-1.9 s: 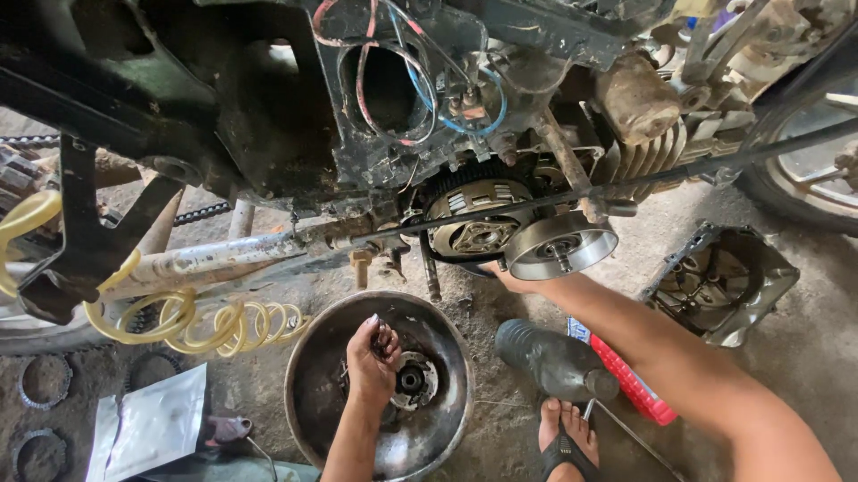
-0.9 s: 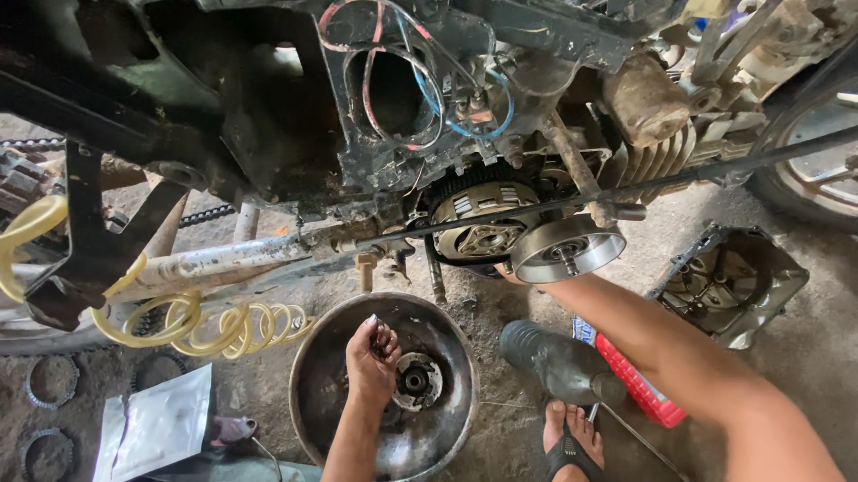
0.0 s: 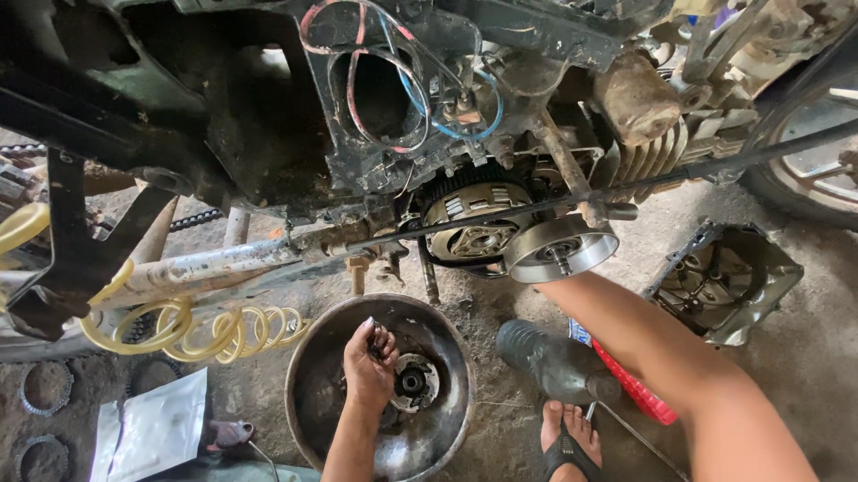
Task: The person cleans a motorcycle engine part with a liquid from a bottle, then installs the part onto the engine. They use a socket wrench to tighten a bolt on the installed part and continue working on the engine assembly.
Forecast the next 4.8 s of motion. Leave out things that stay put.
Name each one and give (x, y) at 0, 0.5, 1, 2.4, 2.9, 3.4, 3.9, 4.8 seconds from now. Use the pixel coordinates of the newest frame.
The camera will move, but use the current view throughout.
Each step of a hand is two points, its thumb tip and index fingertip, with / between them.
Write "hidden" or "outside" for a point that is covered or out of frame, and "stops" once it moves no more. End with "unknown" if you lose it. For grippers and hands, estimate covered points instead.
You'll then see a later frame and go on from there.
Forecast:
black pot with white handle: (485, 268) (486, 271) (492, 268) (496, 265) (580, 239) (633, 224) (537, 272) (485, 289)
small metal nut and washers: (375, 341) (369, 340) (372, 344) (366, 352) (360, 354) (345, 353) (352, 361) (388, 388)
left hand: (368, 322)/(371, 339) (361, 322)/(362, 341) (362, 326)/(365, 344) (354, 332)/(360, 350) (349, 336)/(355, 355) (334, 333)/(344, 340) (330, 366)/(348, 318) (366, 378)/(391, 352)
right hand: (482, 254)/(475, 234) (477, 256)/(469, 236) (494, 257)/(491, 240) (552, 230)/(548, 220) (616, 229)/(607, 229) (662, 234)/(649, 228) (590, 255)/(584, 260) (607, 268)/(613, 255)

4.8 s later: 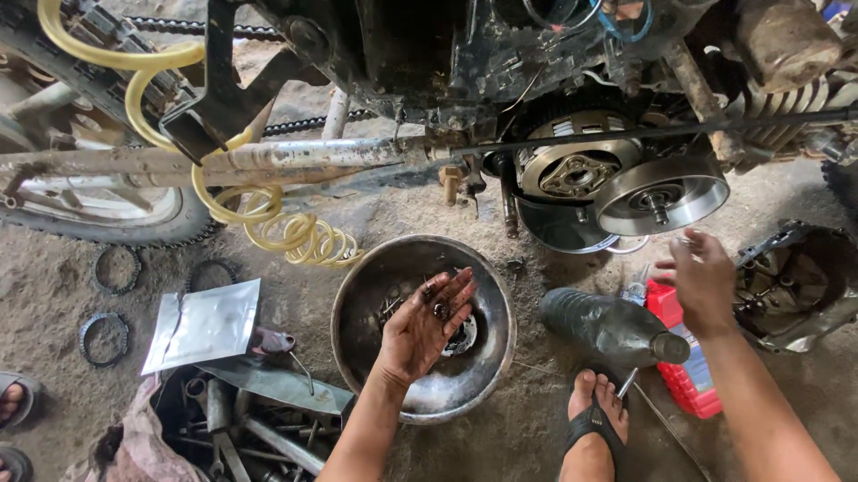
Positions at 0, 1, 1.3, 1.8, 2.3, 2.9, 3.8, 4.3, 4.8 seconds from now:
round metal clutch assembly: (459, 333) (459, 333) (459, 333) (455, 325) (445, 326) (508, 317) (518, 338) (519, 342) (508, 327)
small metal nut and washers: (440, 309) (397, 290) hidden hidden hidden hidden hidden hidden hidden
left hand: (421, 295)/(448, 277) (390, 283)/(399, 278) (440, 325)/(438, 316) (439, 331)/(441, 321) (429, 317)/(432, 308) (383, 290)/(390, 307) (406, 336)/(404, 319) (436, 357)/(408, 322) (426, 338)/(435, 331)
right hand: (674, 243)/(682, 233) (756, 257)/(764, 248) (606, 356)/(621, 355) (476, 350)/(467, 317) (452, 356)/(451, 300) (542, 300)/(494, 298) (553, 324)/(511, 323) (553, 329)/(512, 331) (527, 330)/(501, 318)

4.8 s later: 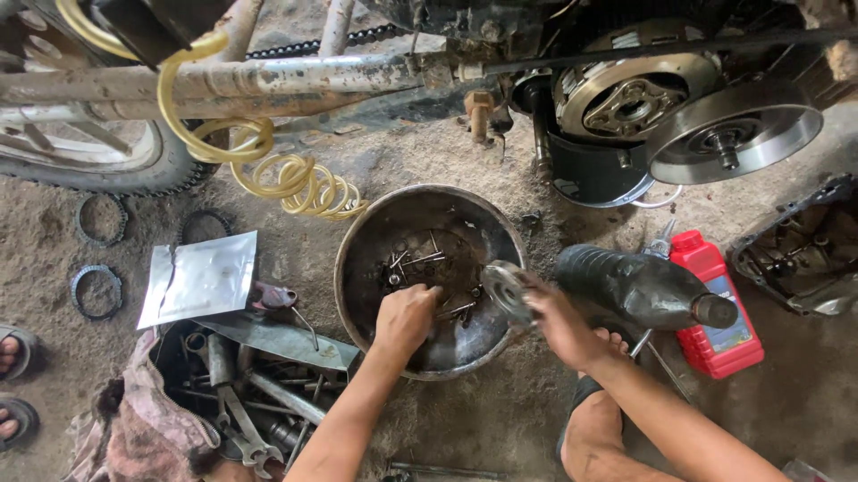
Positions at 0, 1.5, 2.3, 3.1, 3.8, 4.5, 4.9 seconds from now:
dark plastic bottle: (638, 287) (614, 270) (581, 359) (589, 371) (568, 372) (560, 374) (556, 377)
round metal clutch assembly: (512, 293) (473, 270) stops
small metal nut and washers: hidden (425, 269) hidden hidden (420, 252) stops
left hand: (423, 303)/(433, 296) (419, 253)/(431, 237) (429, 218)/(440, 227) (405, 217)/(415, 238) (410, 234)/(430, 211) (395, 229)/(413, 237) (409, 227)/(422, 245)
right hand: (531, 297)/(503, 284) (564, 295)/(588, 254) (518, 353)/(512, 322) (496, 359)/(505, 343) (500, 363)/(494, 348) (497, 365)/(496, 350) (494, 372)/(486, 351)

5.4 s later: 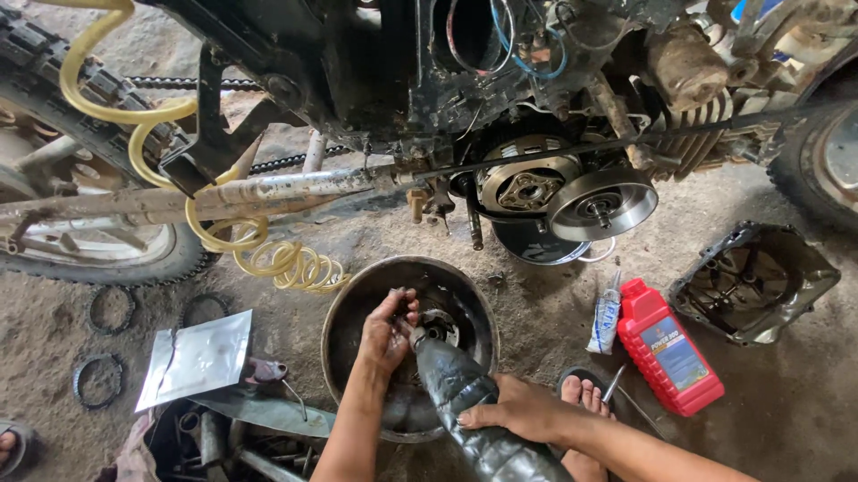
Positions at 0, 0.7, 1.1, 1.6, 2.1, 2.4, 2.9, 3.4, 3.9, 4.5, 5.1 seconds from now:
dark plastic bottle: (483, 412) (486, 409) (495, 413) (576, 415) (598, 397) (608, 395) (597, 396) (572, 381) (591, 402) (575, 376) (577, 396)
left hand: (392, 289)/(400, 298) (398, 293)/(404, 309) (408, 298)/(407, 311) (430, 332)/(408, 311) (460, 355)/(422, 304) (452, 340)/(406, 297) (394, 332)/(418, 336) (393, 320)/(428, 330) (395, 315)/(420, 353) (394, 309)/(426, 336) (450, 346)/(405, 293)
right hand: (464, 420)/(462, 404) (468, 415)/(472, 391) (476, 413)/(488, 382) (534, 411)/(534, 380) (555, 405)/(569, 370) (561, 411)/(573, 375) (552, 419)/(560, 366) (541, 418)/(546, 362) (548, 419)/(551, 365) (551, 400)/(550, 341) (542, 411)/(555, 361)

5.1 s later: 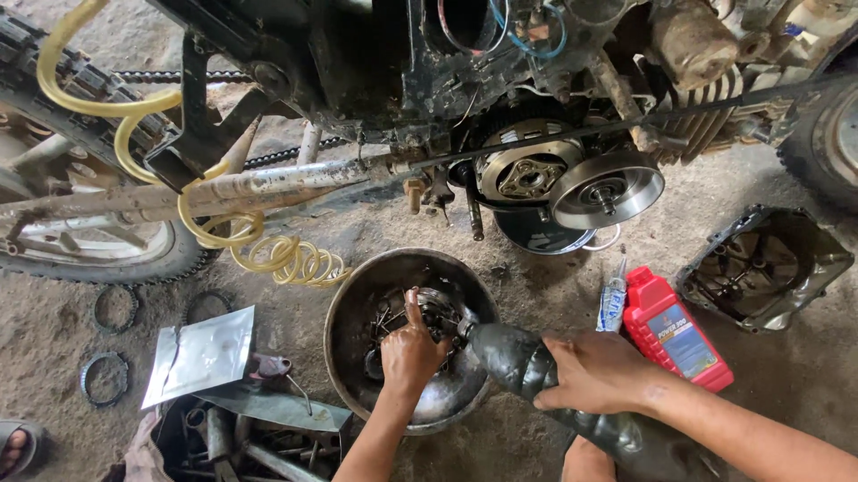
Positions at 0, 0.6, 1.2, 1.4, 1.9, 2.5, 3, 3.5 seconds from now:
dark plastic bottle: (576, 395) (561, 369) (550, 324) (548, 323) (553, 335) stops
round metal clutch assembly: (436, 317) (415, 309) (415, 324) (415, 324) (412, 323) (393, 330) (265, 346) (259, 424)
left hand: (450, 339)/(402, 287) (421, 319)/(407, 308) (385, 326)/(403, 339) (377, 319)/(431, 326) (372, 312)/(436, 322) (360, 311)/(387, 324) (240, 304)/(287, 345) (282, 442)/(260, 390)
right hand: (543, 404)/(556, 353) (541, 390)/(553, 336) (523, 350)/(541, 319) (521, 353)/(534, 328) (523, 363)/(568, 306) (595, 386)/(609, 335) (475, 478)/(460, 439) (316, 380)/(299, 404)

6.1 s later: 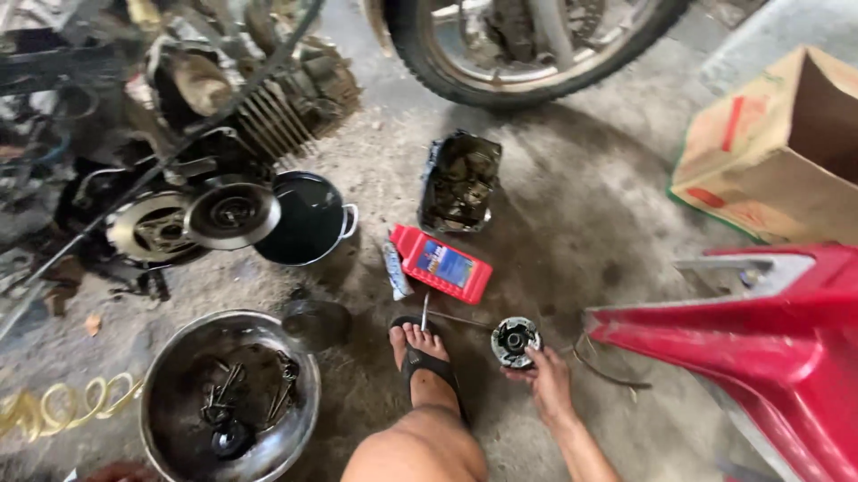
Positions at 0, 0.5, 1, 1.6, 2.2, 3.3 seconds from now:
round metal clutch assembly: (516, 341) (455, 303) (364, 305) (314, 322) (302, 260) (273, 206)
right hand: (531, 349)/(522, 345) (482, 315)/(470, 299) (408, 326)/(375, 301) (366, 322)/(341, 260) (354, 248)/(346, 219) (321, 202)/(316, 185)

